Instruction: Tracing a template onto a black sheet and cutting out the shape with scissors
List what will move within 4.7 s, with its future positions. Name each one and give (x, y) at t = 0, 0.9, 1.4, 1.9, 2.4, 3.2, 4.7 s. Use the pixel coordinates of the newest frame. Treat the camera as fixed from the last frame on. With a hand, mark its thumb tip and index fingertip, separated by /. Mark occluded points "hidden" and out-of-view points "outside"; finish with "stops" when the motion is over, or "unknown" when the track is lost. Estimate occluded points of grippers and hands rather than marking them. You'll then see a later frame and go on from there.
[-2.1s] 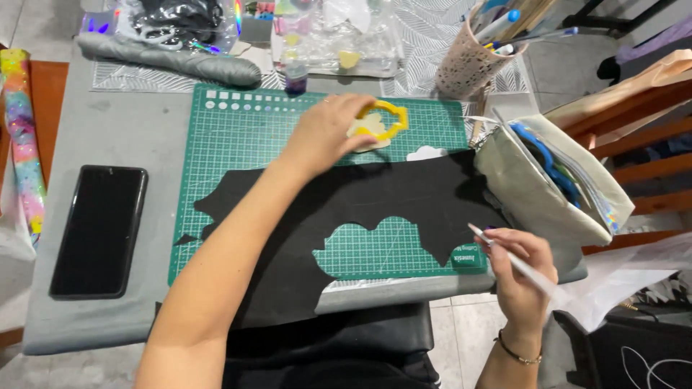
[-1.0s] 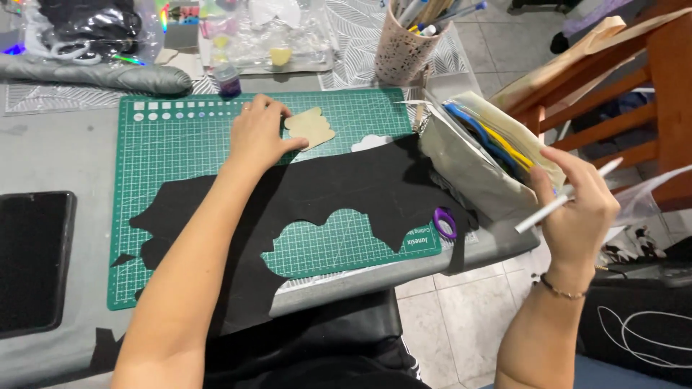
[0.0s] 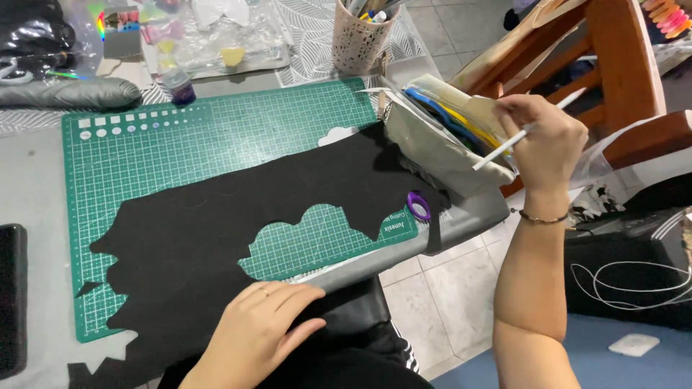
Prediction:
white pencil: (529, 130) (289, 110) (296, 108) stops
purple-handled scissors: (418, 206) (418, 206) (418, 206) (418, 206) (416, 209) (419, 309) (305, 324)
black sheet with traced outlines: (238, 221) (238, 221) (238, 221) (226, 232) (232, 230) (213, 236) (230, 254)
left hand: (323, 323)/(320, 295) outside/(248, 363) outside/(265, 362) outside/(281, 367) outside/(277, 354) (194, 372)/(215, 344) (236, 277)/(235, 269)
right hand: (496, 103)/(500, 105) (314, 117)/(308, 98) (459, 214)/(464, 203) (442, 203)/(448, 198) (426, 215)/(426, 185) (393, 333)/(401, 308) outside/(277, 336)

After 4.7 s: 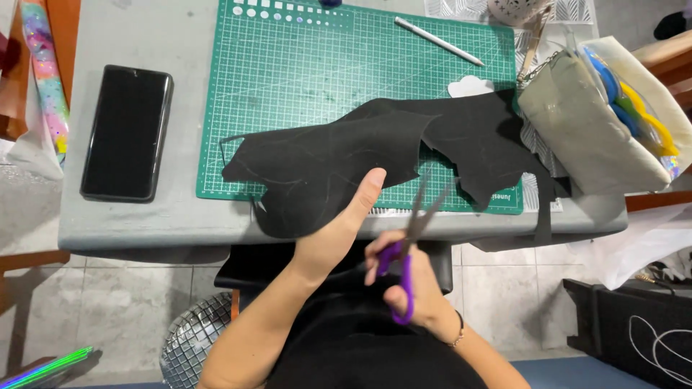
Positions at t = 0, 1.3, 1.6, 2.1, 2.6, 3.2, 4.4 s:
purple-handled scissors: (407, 251) (397, 230) (395, 235) (392, 243) (390, 239) (387, 241) (376, 239)
black sheet with traced outlines: (362, 157) (366, 159) (356, 162) (336, 156) (337, 157) (343, 156) (341, 152)
left hand: (379, 175)/(372, 169) (393, 191)/(384, 241) (379, 181)/(341, 172) (355, 219)/(341, 201) (354, 227)/(331, 198) (353, 213)/(337, 187) (344, 202)/(322, 170)
right hand: (390, 297)/(372, 253) (365, 270)/(371, 247) (377, 291)/(377, 258) (419, 312)/(374, 272) (402, 308)/(384, 265) (394, 306)/(368, 262) (378, 299)/(352, 261)

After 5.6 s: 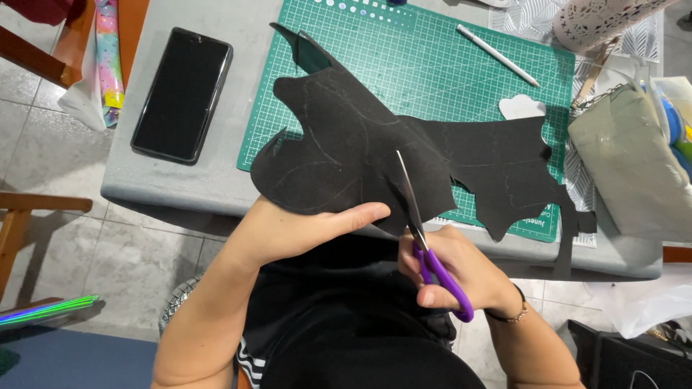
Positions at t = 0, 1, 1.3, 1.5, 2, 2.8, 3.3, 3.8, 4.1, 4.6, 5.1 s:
purple-handled scissors: (423, 246) (433, 246) (431, 245) (430, 244) (428, 235) (431, 231) (428, 234) (486, 230) (505, 236) (571, 253) (454, 289)
black sheet with traced outlines: (391, 157) (395, 158) (399, 162) (398, 162) (399, 163) (397, 163) (397, 165) (387, 172) (391, 206) (440, 215) (457, 201)
left hand: (385, 213)/(369, 174) (388, 222)/(372, 173) (388, 224)/(374, 181) (385, 223)/(374, 185) (390, 216)/(379, 198) (383, 213)/(375, 194) (383, 220)/(368, 184) (375, 222)/(353, 186) (415, 250)/(386, 218) (408, 254)/(418, 254) (446, 244)/(440, 257)
right hand: (415, 306)/(419, 276) (428, 305)/(439, 277) (437, 312)/(437, 276) (437, 311)/(441, 277) (443, 304)/(445, 265) (434, 298)/(452, 263) (425, 294)/(450, 266) (436, 271)/(434, 258) (442, 245)/(446, 239) (508, 267)/(517, 270) (445, 267)/(452, 262)

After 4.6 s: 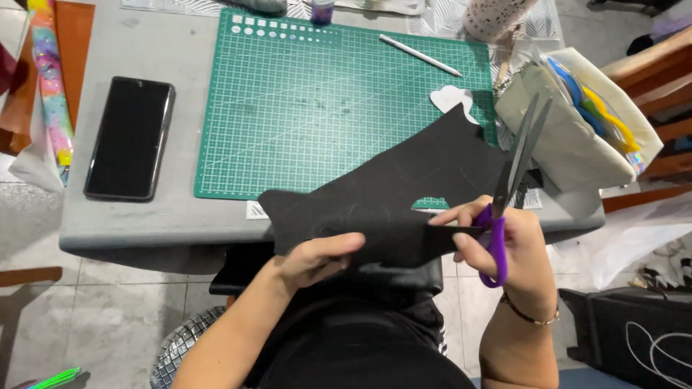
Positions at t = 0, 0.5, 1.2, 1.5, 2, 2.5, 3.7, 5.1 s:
purple-handled scissors: (498, 211) (416, 269) (474, 244) (459, 162) (454, 115) (413, 267) (422, 249) (426, 261)
black sheet with traced outlines: (389, 203) (406, 190) (389, 191) (365, 208) (346, 162) (353, 160) (366, 171) (350, 183)
left hand: (370, 246)/(383, 247) (407, 232)/(407, 246) (381, 244)/(376, 211) (377, 296)/(381, 275) (360, 224)/(357, 209) (382, 217)/(382, 238) (400, 232)/(394, 216) (382, 259)/(390, 257)
right hand: (450, 235)/(461, 237) (404, 251)/(409, 244) (456, 281)/(431, 239) (464, 162)/(417, 147) (419, 105)/(422, 95) (401, 293)/(383, 287) (400, 278)/(392, 267) (428, 294)/(390, 280)

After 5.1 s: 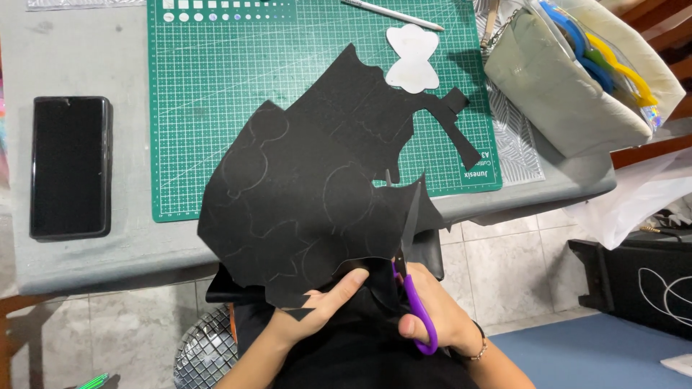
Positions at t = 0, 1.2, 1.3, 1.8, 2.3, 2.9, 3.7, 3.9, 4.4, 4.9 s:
purple-handled scissors: (407, 276) (408, 291) (410, 293) (402, 273) (393, 275) (395, 273) (397, 271) (396, 270) (394, 275) (389, 270)
black sheet with traced outlines: (319, 189) (301, 186) (299, 187) (310, 186) (306, 189) (308, 191) (310, 192) (309, 192) (312, 195) (308, 201)
left hand: (362, 272)/(372, 265) (342, 267)/(338, 247) (340, 268)/(331, 241) (349, 280)/(344, 259) (344, 280)/(340, 268) (343, 290)/(340, 263) (344, 292)/(343, 272) (344, 291)/(341, 278) (349, 289)/(354, 285) (307, 294)/(306, 243)
right hand: (406, 325)/(373, 294) (430, 346)/(413, 329) (440, 348)/(416, 334) (418, 324)/(400, 310) (400, 328)/(393, 309) (407, 327)/(395, 308) (410, 320)/(399, 305) (401, 320)/(401, 307) (385, 316)/(392, 313) (400, 325)/(395, 299)

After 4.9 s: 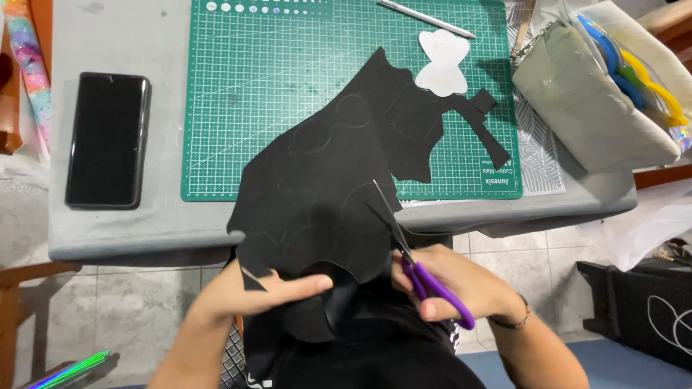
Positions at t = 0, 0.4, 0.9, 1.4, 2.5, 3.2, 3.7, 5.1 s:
purple-handled scissors: (412, 261) (409, 256) (409, 256) (409, 258) (355, 230) (369, 256) (370, 242) (363, 241)
black sheet with traced outlines: (335, 189) (326, 178) (326, 178) (326, 169) (322, 124) (320, 154) (320, 151) (334, 138)
left hand: (328, 279)/(330, 230) (310, 272)/(320, 238) (304, 267)/(318, 219) (288, 265)/(309, 204) (348, 187)/(313, 163) (324, 202)/(308, 175) (316, 189)/(301, 167) (279, 220)/(269, 211)
right hand: (424, 313)/(414, 292) (426, 312)/(425, 286) (422, 311)/(429, 286) (415, 315)/(426, 289) (325, 261)/(344, 252) (386, 318)/(374, 293) (383, 301)/(384, 277) (383, 311)/(361, 270)

